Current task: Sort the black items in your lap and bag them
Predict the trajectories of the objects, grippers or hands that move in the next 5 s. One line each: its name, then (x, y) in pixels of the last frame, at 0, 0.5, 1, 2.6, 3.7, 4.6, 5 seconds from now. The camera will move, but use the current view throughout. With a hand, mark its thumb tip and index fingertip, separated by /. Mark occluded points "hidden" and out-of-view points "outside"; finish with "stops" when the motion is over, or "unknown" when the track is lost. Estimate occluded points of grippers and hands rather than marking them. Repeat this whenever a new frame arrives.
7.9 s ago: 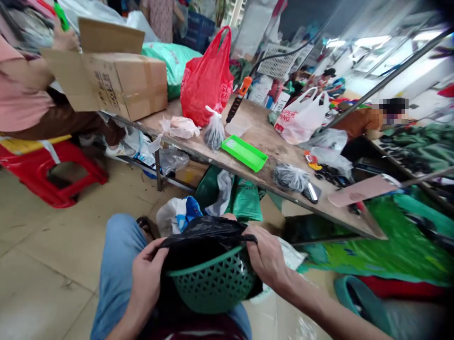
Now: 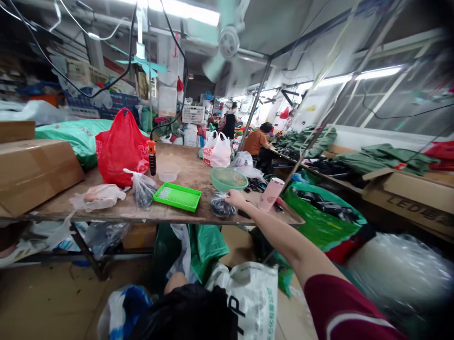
round clear bag of black parts: (223, 206) (235, 219) outside outside hidden hidden hidden
right hand: (227, 200)/(228, 197) (240, 204)/(242, 202) outside/(209, 336) (214, 318)/(206, 301) outside outside outside

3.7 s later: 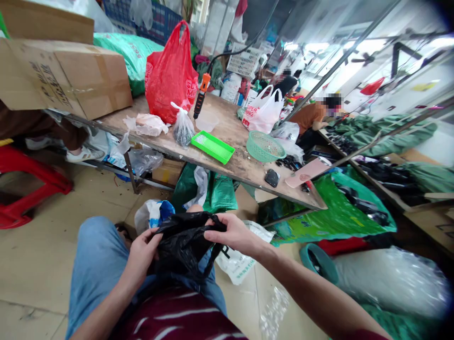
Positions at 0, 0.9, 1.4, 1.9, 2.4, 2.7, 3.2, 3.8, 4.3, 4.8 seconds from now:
black plastic bag: (184, 247) (182, 264) (178, 290) (166, 276) (188, 276) (192, 260) (198, 265) (206, 277) (192, 263) (192, 276)
left hand: (163, 232)/(162, 230) (184, 268)/(177, 235) (166, 259)/(186, 251) (203, 239)/(212, 224) (203, 242)/(209, 234) (212, 254)/(215, 240) (193, 221)/(192, 240) (211, 234)/(199, 244) (191, 220)/(192, 242) unknown
right hand: (204, 235)/(207, 233) (192, 237)/(199, 236) (198, 244)/(200, 240) (212, 274)/(208, 243) (206, 233)/(206, 224) (202, 221)/(204, 212) (220, 248)/(226, 247) (179, 233)/(192, 227) (210, 228)/(205, 229) (212, 251)/(199, 245)

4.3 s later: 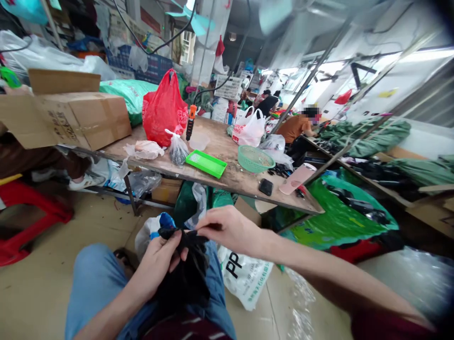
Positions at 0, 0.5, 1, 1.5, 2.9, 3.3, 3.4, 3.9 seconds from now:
black plastic bag: (186, 272) (187, 285) (183, 290) (174, 287) (169, 270) (162, 272) (161, 273) (162, 281)
right hand: (200, 236)/(196, 239) (205, 260)/(192, 254) (194, 280)/(181, 274) (183, 270)/(180, 270) (193, 235)/(190, 236) (167, 246)/(163, 244) (165, 245)/(162, 243) (163, 253)/(156, 254)

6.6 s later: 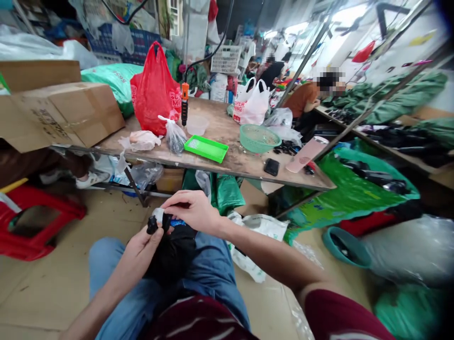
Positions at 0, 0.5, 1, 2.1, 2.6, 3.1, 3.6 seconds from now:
black plastic bag: (170, 253) (174, 248) (170, 254) (155, 268) (149, 272) (137, 280) (137, 279)
left hand: (165, 228)/(170, 233) (166, 223)/(163, 238) (167, 221)/(172, 227) (144, 250)/(142, 264) (146, 252)/(146, 262) (142, 248)/(136, 265) (137, 243)/(140, 254)
right hand: (165, 210)/(163, 209) (159, 205)/(156, 203) (165, 205)/(163, 202) (161, 242)/(156, 242) (154, 253)/(157, 259) (147, 256)/(155, 263) (143, 260)/(147, 256)

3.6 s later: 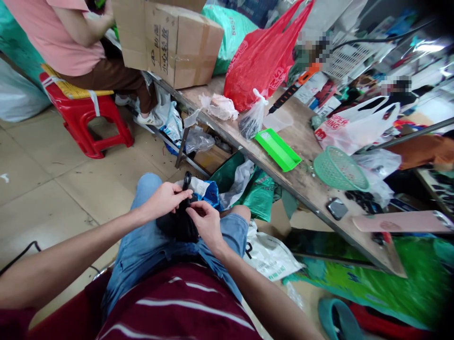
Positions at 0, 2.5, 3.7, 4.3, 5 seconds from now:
black plastic bag: (179, 220) (184, 221) (189, 214) stops
left hand: (193, 193)/(188, 202) (189, 198)/(184, 209) (189, 224)/(191, 226) (192, 228)/(196, 223) (182, 228)/(192, 225)
right hand: (188, 209)/(189, 208) (192, 205)/(191, 204) (198, 226)/(193, 220) (197, 210)/(195, 211) (195, 217)/(188, 214)

